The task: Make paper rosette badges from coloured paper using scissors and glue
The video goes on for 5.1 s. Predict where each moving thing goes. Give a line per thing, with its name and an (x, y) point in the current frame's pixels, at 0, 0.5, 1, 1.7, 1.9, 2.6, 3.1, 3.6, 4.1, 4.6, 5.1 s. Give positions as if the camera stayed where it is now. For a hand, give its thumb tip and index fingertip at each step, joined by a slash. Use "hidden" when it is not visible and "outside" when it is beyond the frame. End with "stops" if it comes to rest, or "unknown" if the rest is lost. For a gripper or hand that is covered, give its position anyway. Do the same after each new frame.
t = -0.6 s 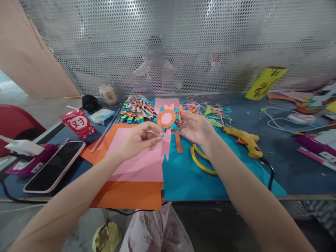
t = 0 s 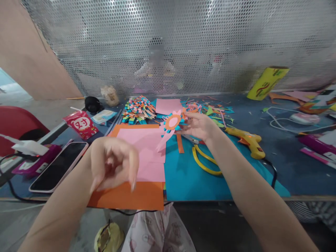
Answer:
paper rosette with pink ribbon tails: (173, 122) (182, 111) (161, 142) (160, 144) (159, 144) (158, 141) (166, 142) (158, 129) stops
right hand: (182, 113)/(181, 113) (196, 105)/(195, 106) (173, 133)/(172, 131) (174, 133)/(171, 131) (175, 132)/(173, 131) (174, 131)/(175, 132) (181, 110)/(184, 114) (176, 129)/(172, 130) (174, 130)/(168, 134) (172, 132)/(166, 137) (171, 133)/(165, 135)

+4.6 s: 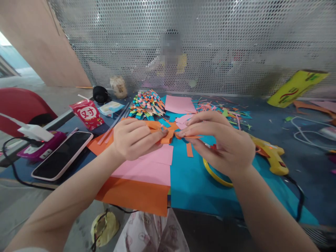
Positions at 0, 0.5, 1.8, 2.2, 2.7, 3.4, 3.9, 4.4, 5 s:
paper rosette with pink ribbon tails: (172, 130) (172, 130) (173, 133) (175, 139) (174, 141) (173, 138) (171, 124) (164, 138) (160, 149)
left hand: (164, 139)/(165, 135) (163, 139)/(163, 135) (166, 131)/(161, 134) (169, 134)/(163, 137) (171, 136)/(161, 137) (169, 132)/(165, 134) (164, 131)/(167, 130) (160, 117)/(160, 104) (167, 126)/(168, 118)
right hand: (189, 135)/(182, 140) (187, 136)/(182, 137) (185, 129)/(183, 123) (178, 129)/(182, 125) (176, 133)/(179, 125) (178, 131)/(179, 122) (185, 125)/(179, 126) (177, 135)/(172, 137) (172, 142)/(166, 145)

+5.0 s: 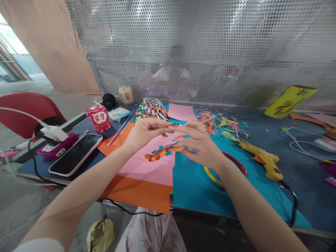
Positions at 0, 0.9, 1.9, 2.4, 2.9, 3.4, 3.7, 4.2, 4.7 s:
paper rosette with pink ribbon tails: (165, 150) (180, 123) (175, 128) (171, 123) (170, 122) (169, 122) (170, 122) stops
yellow hot glue gun: (265, 157) (265, 157) (265, 157) (263, 154) (263, 151) (254, 128) (219, 131) (206, 128) (207, 129)
left hand: (172, 130)/(173, 124) (155, 107)/(157, 117) (171, 130)/(165, 131) (169, 127)/(164, 127) stops
right hand: (176, 145)/(170, 148) (196, 127)/(191, 128) (188, 133)/(175, 132) (223, 129)/(227, 130) (255, 151)/(267, 157) (241, 143)/(260, 134) (217, 150)/(233, 134) (211, 145)/(216, 128) (212, 146)/(215, 132)

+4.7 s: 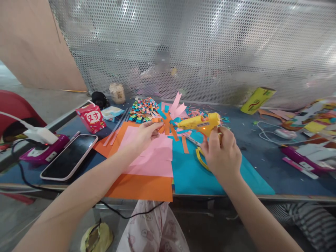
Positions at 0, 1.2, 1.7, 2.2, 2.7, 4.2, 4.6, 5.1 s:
paper rosette with pink ribbon tails: (168, 121) (164, 118) (164, 117) (168, 120) (172, 123) (176, 125) stops
yellow hot glue gun: (203, 123) (198, 128) (241, 135) (238, 141) stops
left hand: (166, 123)/(160, 124) (162, 120)/(155, 122) (161, 120)/(154, 121) (165, 122)/(159, 123) (168, 125)/(163, 127) (172, 129)/(169, 129) stops
right hand: (205, 139)/(208, 126) (205, 142)/(205, 133) (235, 140)/(246, 139) (176, 139)/(177, 144) (176, 140)/(176, 146) (178, 133)/(179, 146) stops

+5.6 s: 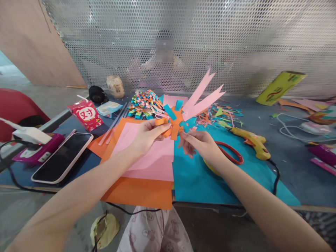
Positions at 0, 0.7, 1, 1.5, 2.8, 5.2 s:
paper rosette with pink ribbon tails: (176, 122) (175, 121) (176, 121) (170, 122) (181, 141) (166, 142)
left hand: (171, 125)/(165, 128) (170, 124)/(162, 130) (171, 124)/(160, 131) (167, 123)/(160, 125) (179, 140)/(173, 140) (166, 137)/(154, 138)
right hand: (177, 132)/(181, 146) (180, 132)/(179, 144) (179, 132)/(179, 144) (187, 131)/(186, 124) (191, 130)/(187, 126) unknown

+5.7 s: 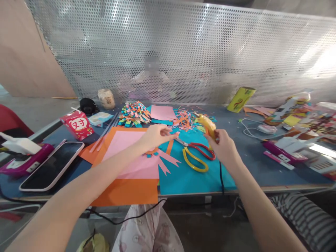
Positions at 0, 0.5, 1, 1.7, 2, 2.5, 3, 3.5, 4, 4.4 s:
yellow hot glue gun: (208, 126) (228, 123) (226, 133) (215, 140) (215, 140) (216, 140) (216, 141) (217, 140) (215, 140) (219, 130)
short orange paper strip: (170, 147) (170, 147) (170, 147) (170, 147) (170, 147) (170, 147) (170, 147) (170, 145) (171, 140) (161, 139)
left hand: (177, 136)/(171, 134) (185, 126)/(183, 130) (181, 122)/(179, 121) (163, 134)/(161, 127) (162, 134)/(164, 130) (155, 127)/(156, 127) (167, 151)/(170, 138) (168, 145)/(173, 137) (170, 140)/(170, 136) (169, 130)/(165, 137)
right hand: (204, 133)/(211, 134) (219, 132)/(226, 136) (220, 139)/(228, 141) (211, 144)/(222, 145) (211, 144)/(222, 145) (211, 144)/(223, 145) (212, 144)/(223, 145) (212, 143)/(223, 146) (210, 143)/(221, 144) (211, 139)/(222, 134)

